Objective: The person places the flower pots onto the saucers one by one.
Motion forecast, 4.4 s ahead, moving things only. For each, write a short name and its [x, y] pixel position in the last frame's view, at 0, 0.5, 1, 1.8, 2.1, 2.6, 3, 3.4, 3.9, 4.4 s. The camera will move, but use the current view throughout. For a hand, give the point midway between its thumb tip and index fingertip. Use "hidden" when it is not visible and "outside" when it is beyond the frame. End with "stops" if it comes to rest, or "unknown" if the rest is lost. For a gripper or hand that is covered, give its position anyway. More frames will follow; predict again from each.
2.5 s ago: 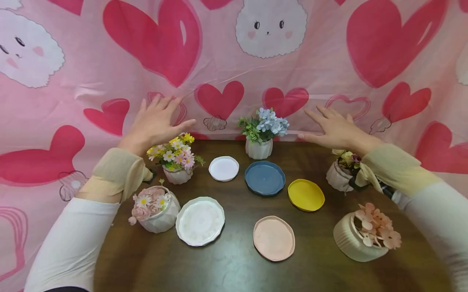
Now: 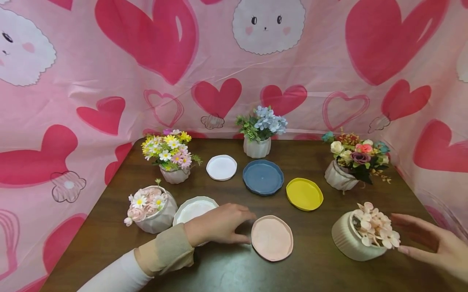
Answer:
left hand: [254, 235] [257, 236] [258, 243] [260, 242] stops
right hand: [400, 233] [386, 239] [383, 238] [374, 234] stops

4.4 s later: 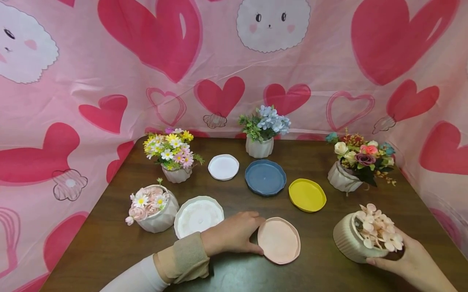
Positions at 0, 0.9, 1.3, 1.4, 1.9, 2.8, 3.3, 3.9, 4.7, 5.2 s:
cream ribbed pot with peach flowers: [364, 236] [363, 235] [361, 233] [361, 233] [357, 232] [345, 230] [341, 229] [335, 229] [323, 229] [319, 228]
right hand: [379, 239] [377, 240] [376, 239] [376, 238] [370, 237] [355, 237] [352, 236] [346, 237] [332, 237] [327, 235]

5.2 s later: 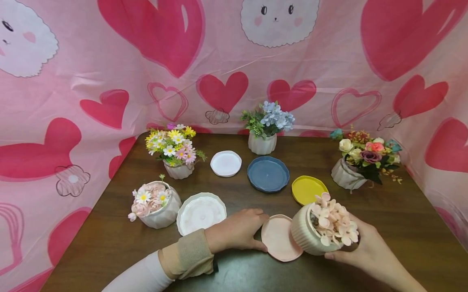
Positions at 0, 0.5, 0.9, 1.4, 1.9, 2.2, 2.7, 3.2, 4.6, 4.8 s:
cream ribbed pot with peach flowers: [322, 226] [315, 226] [311, 226] [308, 226] [305, 226] [303, 228] [298, 230] [297, 230] [292, 232] [292, 232]
pink saucer: [282, 238] [281, 238] [276, 239] [275, 240] [273, 241] [272, 242] [268, 242] [267, 242] [267, 248] [267, 248]
right hand: [331, 234] [323, 233] [317, 233] [315, 232] [311, 231] [309, 232] [303, 234] [302, 235] [297, 234] [296, 235]

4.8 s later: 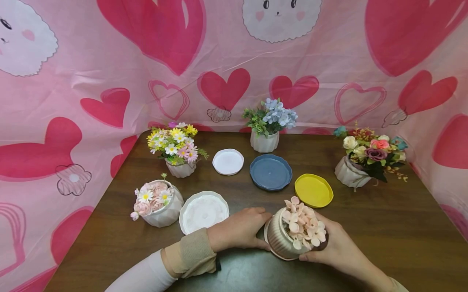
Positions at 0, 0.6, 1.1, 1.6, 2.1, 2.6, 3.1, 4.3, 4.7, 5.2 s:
cream ribbed pot with peach flowers: [295, 231] [293, 232] [293, 232] [292, 232] [292, 232] [292, 232] [291, 232] [302, 234] [311, 234] [327, 235]
pink saucer: [270, 247] [271, 249] [271, 250] [271, 249] [271, 250] [271, 250] [272, 251] [283, 253] [293, 254] [307, 254]
left hand: [273, 240] [273, 239] [273, 240] [273, 239] [273, 239] [273, 239] [273, 239] [281, 241] [291, 241] [305, 243]
right hand: [300, 234] [298, 233] [297, 234] [296, 234] [296, 234] [296, 234] [304, 235] [321, 240] [333, 241] [349, 240]

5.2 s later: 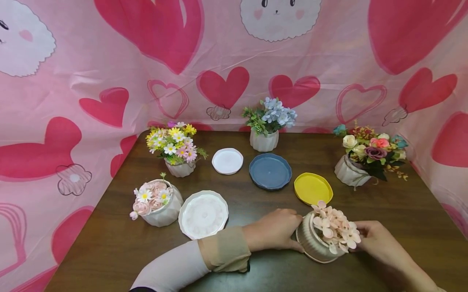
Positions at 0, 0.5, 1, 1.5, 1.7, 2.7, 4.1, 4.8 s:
left hand: [304, 243] [310, 243] [309, 244] [301, 228] [301, 214] [301, 198] [297, 202] [297, 202]
right hand: [349, 239] [356, 241] [355, 240] [360, 227] [366, 212] [368, 178] [358, 166] [358, 166]

